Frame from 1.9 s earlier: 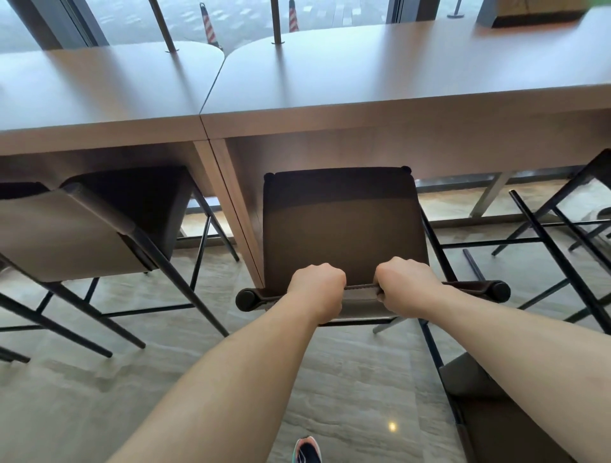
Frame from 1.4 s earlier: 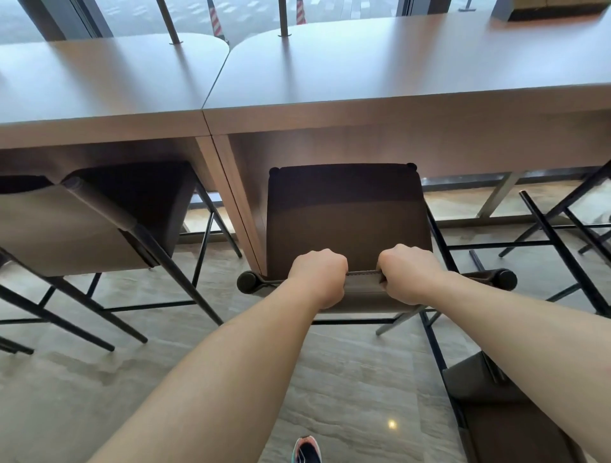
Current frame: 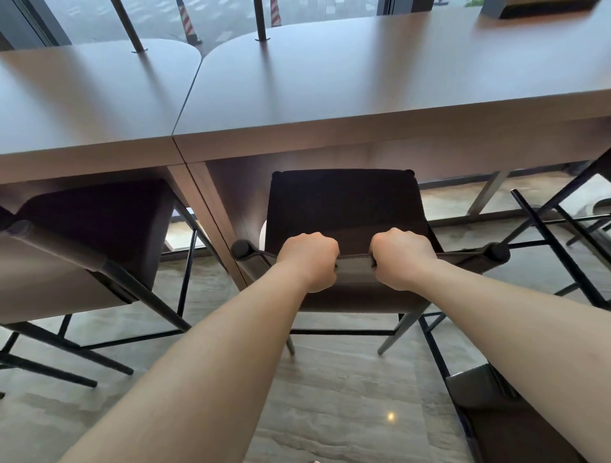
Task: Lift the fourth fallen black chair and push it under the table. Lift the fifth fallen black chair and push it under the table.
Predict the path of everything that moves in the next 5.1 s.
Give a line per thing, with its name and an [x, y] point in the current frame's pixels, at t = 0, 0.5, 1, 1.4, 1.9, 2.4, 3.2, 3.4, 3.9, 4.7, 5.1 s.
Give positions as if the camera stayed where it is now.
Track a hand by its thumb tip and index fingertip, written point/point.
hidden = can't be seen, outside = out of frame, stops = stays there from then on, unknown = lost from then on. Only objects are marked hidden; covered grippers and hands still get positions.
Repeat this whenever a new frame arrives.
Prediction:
black bar chair with dark brown seat: [347, 250] [353, 255] [348, 251] [347, 240] [348, 232] [343, 231] [345, 230] [344, 231] [352, 234] [295, 222] [295, 222]
left hand: [328, 261]/[328, 265] [333, 272]/[334, 276] [333, 263]/[333, 266] [330, 243]/[330, 246] [329, 233]/[331, 234] [280, 226]/[287, 231] [285, 223]/[288, 228] [283, 226]/[288, 230] [433, 217]/[444, 197] outside outside
right hand: [382, 260]/[378, 261] [388, 268]/[384, 271] [385, 258]/[383, 260] [381, 241]/[380, 243] [381, 233]/[379, 236] [420, 221]/[416, 226] [423, 212]/[421, 216] [424, 215]/[418, 220] [454, 212]/[443, 210] outside outside

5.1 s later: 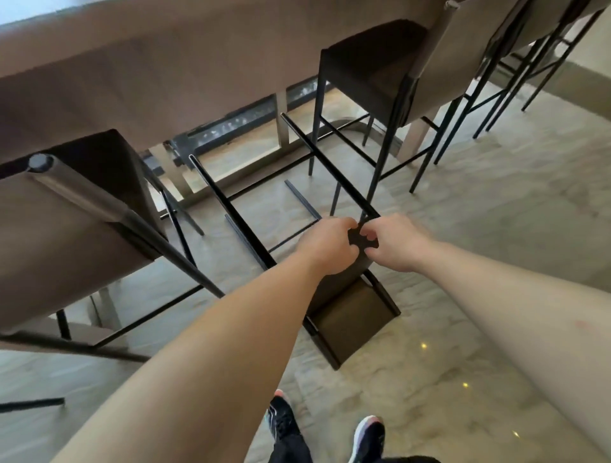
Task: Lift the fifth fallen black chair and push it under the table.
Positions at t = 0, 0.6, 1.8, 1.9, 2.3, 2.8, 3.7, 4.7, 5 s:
black bar chair with dark brown seat: [334, 284] [334, 284] [323, 286] [323, 286] [323, 287] [323, 286] [317, 263] [296, 169] [274, 136]
left hand: [351, 243]/[356, 218] [379, 285]/[376, 267] [354, 336]/[351, 319] [357, 339]/[350, 319] [364, 344]/[349, 319] [356, 342]/[352, 323] [354, 331]/[356, 332] [327, 232]/[339, 235] [300, 173]/[304, 181]
right hand: [365, 247]/[358, 230] [394, 285]/[391, 284] [362, 345]/[353, 320] [364, 346]/[353, 321] [365, 341]/[355, 323] [368, 335]/[354, 323] [370, 322]/[362, 324] [362, 210]/[365, 219] [331, 157]/[329, 167]

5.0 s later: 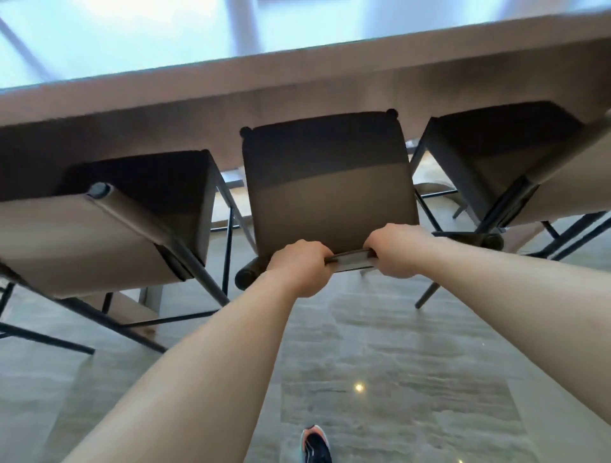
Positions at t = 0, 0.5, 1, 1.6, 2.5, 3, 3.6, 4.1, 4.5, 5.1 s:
black bar chair with dark brown seat: [332, 200] [323, 167] [334, 179] [323, 169] [318, 137] [319, 131] [323, 128] [322, 127] [320, 136] [317, 140]
left hand: [335, 259]/[336, 271] [311, 226]/[304, 234] [295, 240]/[299, 251] [295, 200]/[296, 205] [308, 157]/[304, 162] [311, 150]/[302, 156] [308, 150]/[306, 153] [306, 149]/[310, 152] [308, 160]/[310, 160] [307, 163]/[310, 162]
right hand: [379, 253]/[373, 262] [372, 216]/[369, 224] [372, 229]/[373, 235] [363, 191]/[367, 191] [346, 155]/[351, 156] [344, 147]/[349, 147] [343, 145]/[344, 146] [344, 141]/[346, 143] [339, 154]/[345, 151] [340, 160]/[346, 156]

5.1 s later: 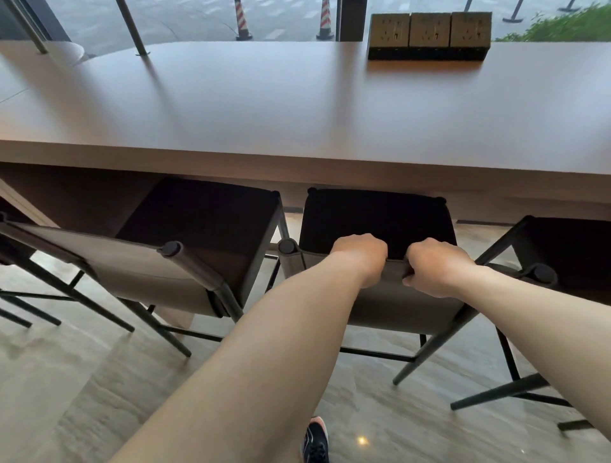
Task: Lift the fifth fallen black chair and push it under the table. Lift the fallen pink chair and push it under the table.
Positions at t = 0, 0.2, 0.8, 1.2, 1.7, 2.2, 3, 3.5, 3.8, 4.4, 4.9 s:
black bar chair with dark brown seat: [387, 260] [388, 261] [396, 269] [404, 269] [390, 264] [356, 254] hidden hidden hidden hidden hidden
left hand: [369, 267]/[373, 265] [368, 273]/[374, 269] [388, 272]/[383, 275] [388, 267]/[383, 274] [391, 262]/[384, 265] [473, 284]/[488, 273] unknown
right hand: [406, 273]/[414, 276] [407, 280]/[413, 279] [401, 278]/[406, 284] [400, 272]/[405, 275] [400, 265]/[406, 269] [512, 333]/[547, 326] unknown

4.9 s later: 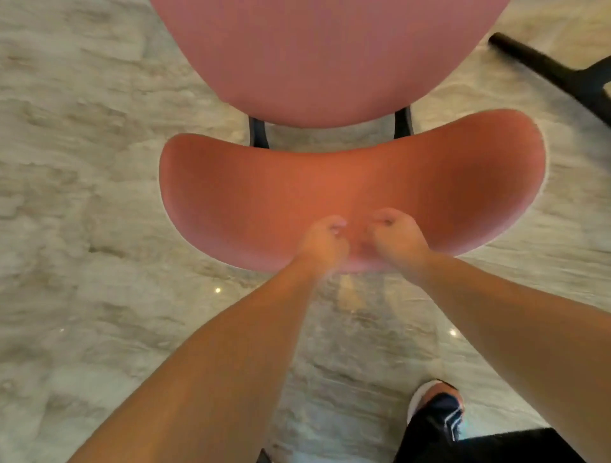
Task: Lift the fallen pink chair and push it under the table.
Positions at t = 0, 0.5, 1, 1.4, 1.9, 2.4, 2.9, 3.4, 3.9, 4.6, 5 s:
pink chair with curved back: [334, 110] [327, 133] [326, 136] [327, 136] [324, 136] [324, 133] [326, 132] [322, 131] [314, 94] hidden hidden
left hand: [338, 241]/[342, 224] [329, 261]/[338, 227] [342, 276]/[344, 255] [323, 254]/[334, 268] [319, 244]/[317, 261] [316, 247]/[311, 258] [313, 243]/[313, 250] [301, 257]/[303, 265] [287, 328]/[285, 335] unknown
right hand: [367, 230]/[364, 217] [349, 264]/[342, 229] [339, 265]/[335, 242] [345, 246]/[341, 264] [355, 240]/[358, 256] [353, 245]/[358, 255] [360, 240]/[361, 249] [361, 253]/[362, 263] [408, 325]/[410, 345] unknown

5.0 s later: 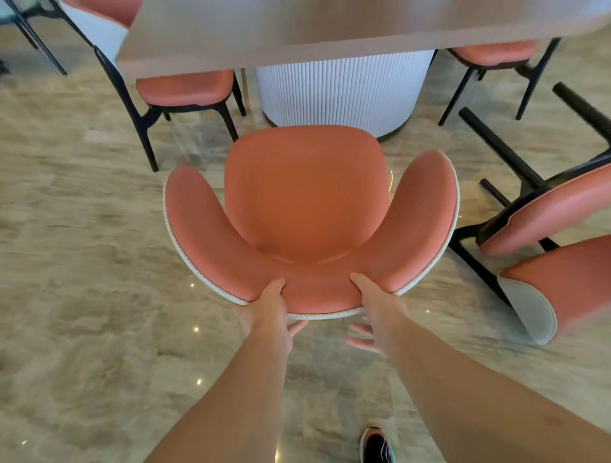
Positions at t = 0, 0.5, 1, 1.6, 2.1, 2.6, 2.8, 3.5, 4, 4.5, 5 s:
pink chair with curved back: [309, 221] [312, 190] [312, 159] [313, 145] [307, 145] [299, 142] [300, 147] [302, 149] [294, 144] [300, 137] [308, 126]
left hand: [286, 277]/[266, 289] [283, 230]/[261, 242] [280, 191]/[262, 200] [282, 175]/[265, 189] [280, 171]/[262, 191] [236, 151]/[200, 127] [280, 150]/[278, 127] [333, 190]/[332, 172] [279, 194]/[290, 177] [286, 178]/[296, 168] [284, 166]/[302, 147]
right hand: [351, 274]/[364, 294] [346, 226]/[351, 237] [342, 186]/[347, 195] [342, 170]/[344, 181] [340, 169]/[344, 184] [366, 149]/[409, 146] [360, 155]/[378, 133] [327, 174]/[332, 179] [325, 204]/[313, 169] [341, 176]/[324, 161] [347, 162]/[343, 154]

